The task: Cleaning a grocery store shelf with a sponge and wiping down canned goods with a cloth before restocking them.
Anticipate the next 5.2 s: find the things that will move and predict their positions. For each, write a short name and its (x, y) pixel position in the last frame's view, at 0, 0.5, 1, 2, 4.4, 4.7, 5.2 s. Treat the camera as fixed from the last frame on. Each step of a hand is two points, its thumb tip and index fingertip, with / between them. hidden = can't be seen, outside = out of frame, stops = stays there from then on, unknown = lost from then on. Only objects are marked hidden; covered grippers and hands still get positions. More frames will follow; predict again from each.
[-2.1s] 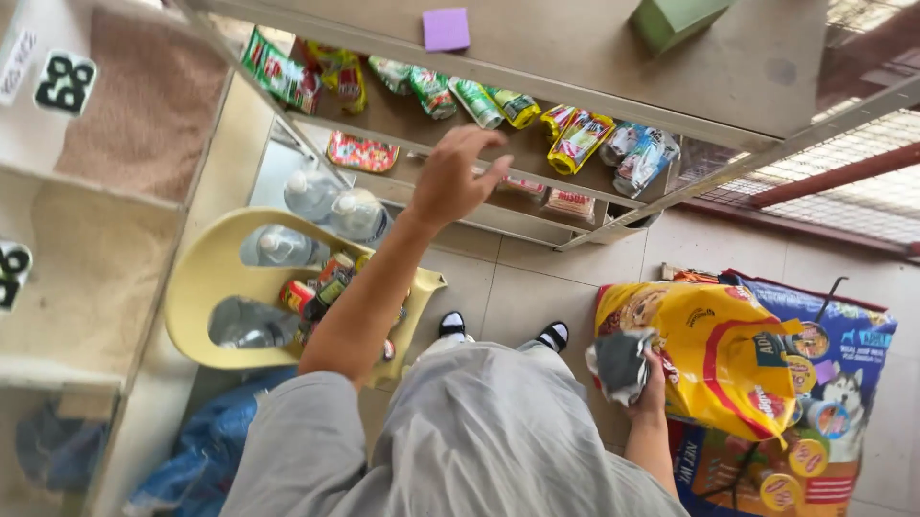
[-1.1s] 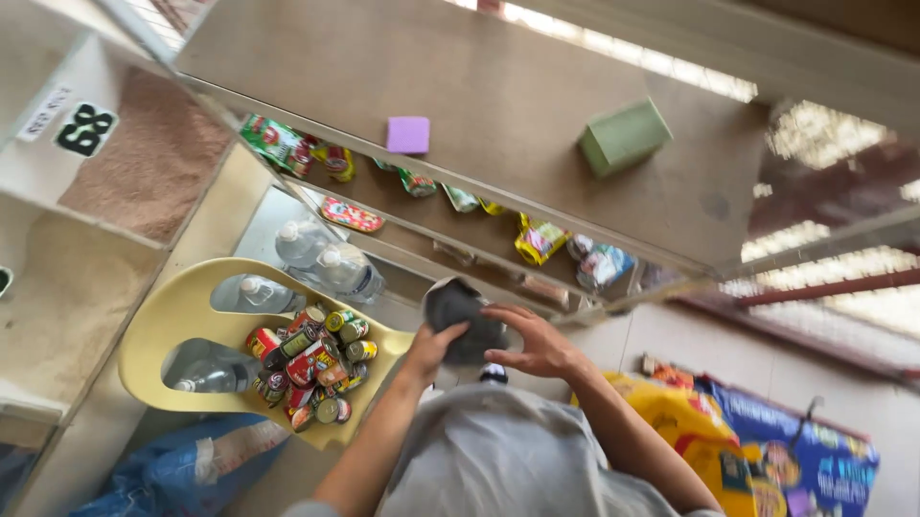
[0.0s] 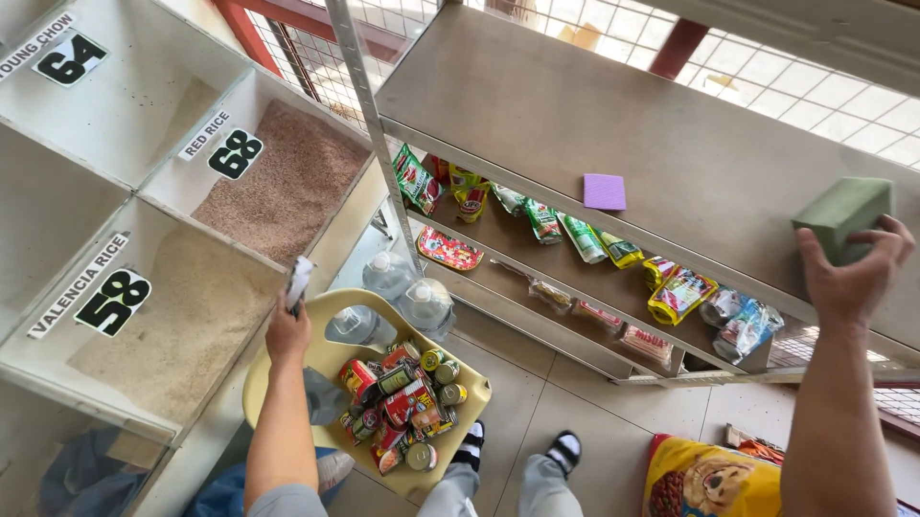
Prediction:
grey and white cloth: (298, 284) (290, 295) (290, 294) (286, 292) (274, 285) (281, 291) (289, 282)
green sponge block: (845, 217) (849, 210) (778, 186) (749, 184) hidden (725, 180) (755, 176)
left hand: (298, 300)/(282, 285) (284, 308)/(278, 330) (283, 306)/(281, 328) (279, 299)/(279, 323) (271, 299)/(265, 324) (275, 300)/(268, 329) (307, 286)/(313, 277)
right hand: (802, 229)/(860, 234) (848, 239)/(891, 211) (761, 192)/(822, 172) (729, 201)/(793, 166) (719, 191)/(757, 197) (712, 186)/(757, 167) (724, 199)/(782, 165)

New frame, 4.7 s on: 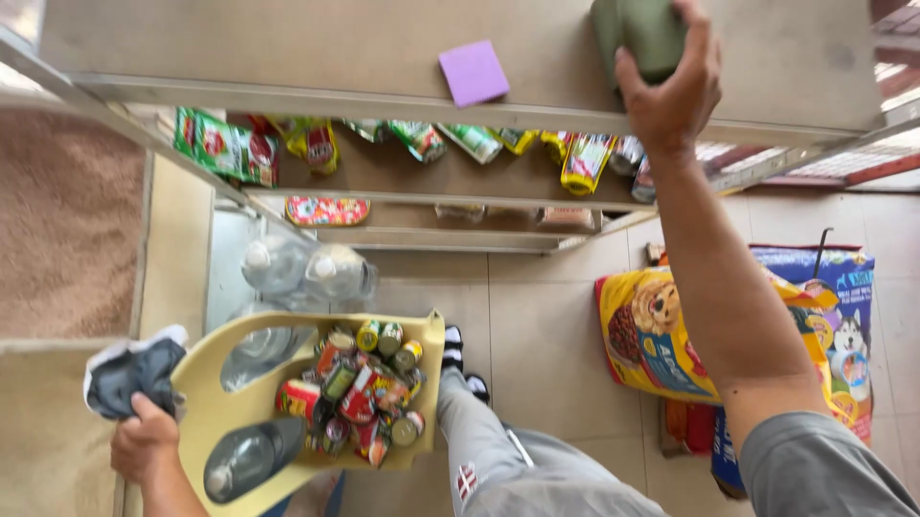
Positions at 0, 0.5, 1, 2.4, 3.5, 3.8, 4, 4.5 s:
grey and white cloth: (134, 376) (134, 374) (141, 358) (177, 357) (142, 357) (131, 358) (275, 333) (467, 160)
green sponge block: (641, 37) (686, 22) outside (693, 51) (697, 10) (711, 14) (707, 12) outside
purple square pad: (473, 73) (473, 73) (473, 73) (473, 73) (473, 73) (473, 73) (473, 73) outside
left hand: (132, 394)/(146, 429) (164, 366)/(167, 348) (174, 345)/(178, 338) (196, 351)/(194, 342) unknown
right hand: (628, 50)/(681, 8) (656, 66)/outside (655, 37)/outside (681, 80)/(733, 12) (671, 46)/outside (678, 48)/outside (683, 34)/outside (678, 29)/outside

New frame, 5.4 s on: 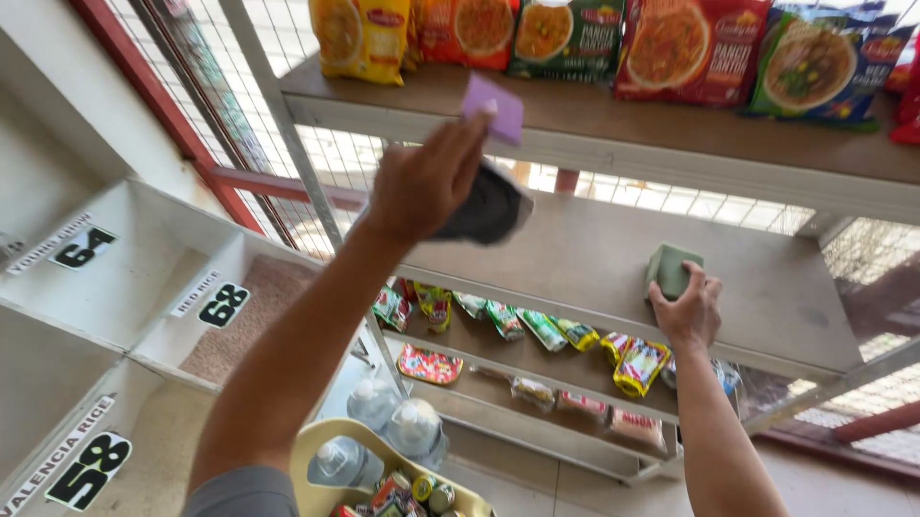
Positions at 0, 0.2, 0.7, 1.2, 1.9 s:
grey and white cloth: (477, 205) (463, 39) outside (511, 22) (284, 490)
left hand: (482, 142)/(492, 110) outside outside (483, 54)/(405, 50) (253, 467)/(255, 476)
right hand: (654, 283)/(687, 262) (651, 283)/(684, 264) (649, 290)/(678, 269) (650, 291)/(679, 270) (674, 284)/(706, 265)

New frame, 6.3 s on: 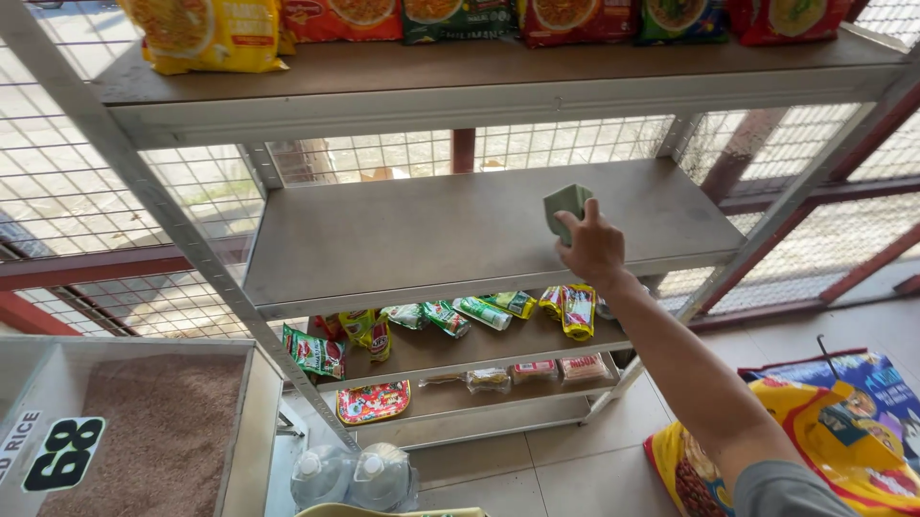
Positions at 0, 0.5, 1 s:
green sponge block: (566, 213) (533, 210) (374, 263)
right hand: (560, 245)/(554, 224) (520, 235)/(518, 211) (387, 280)/(378, 253)

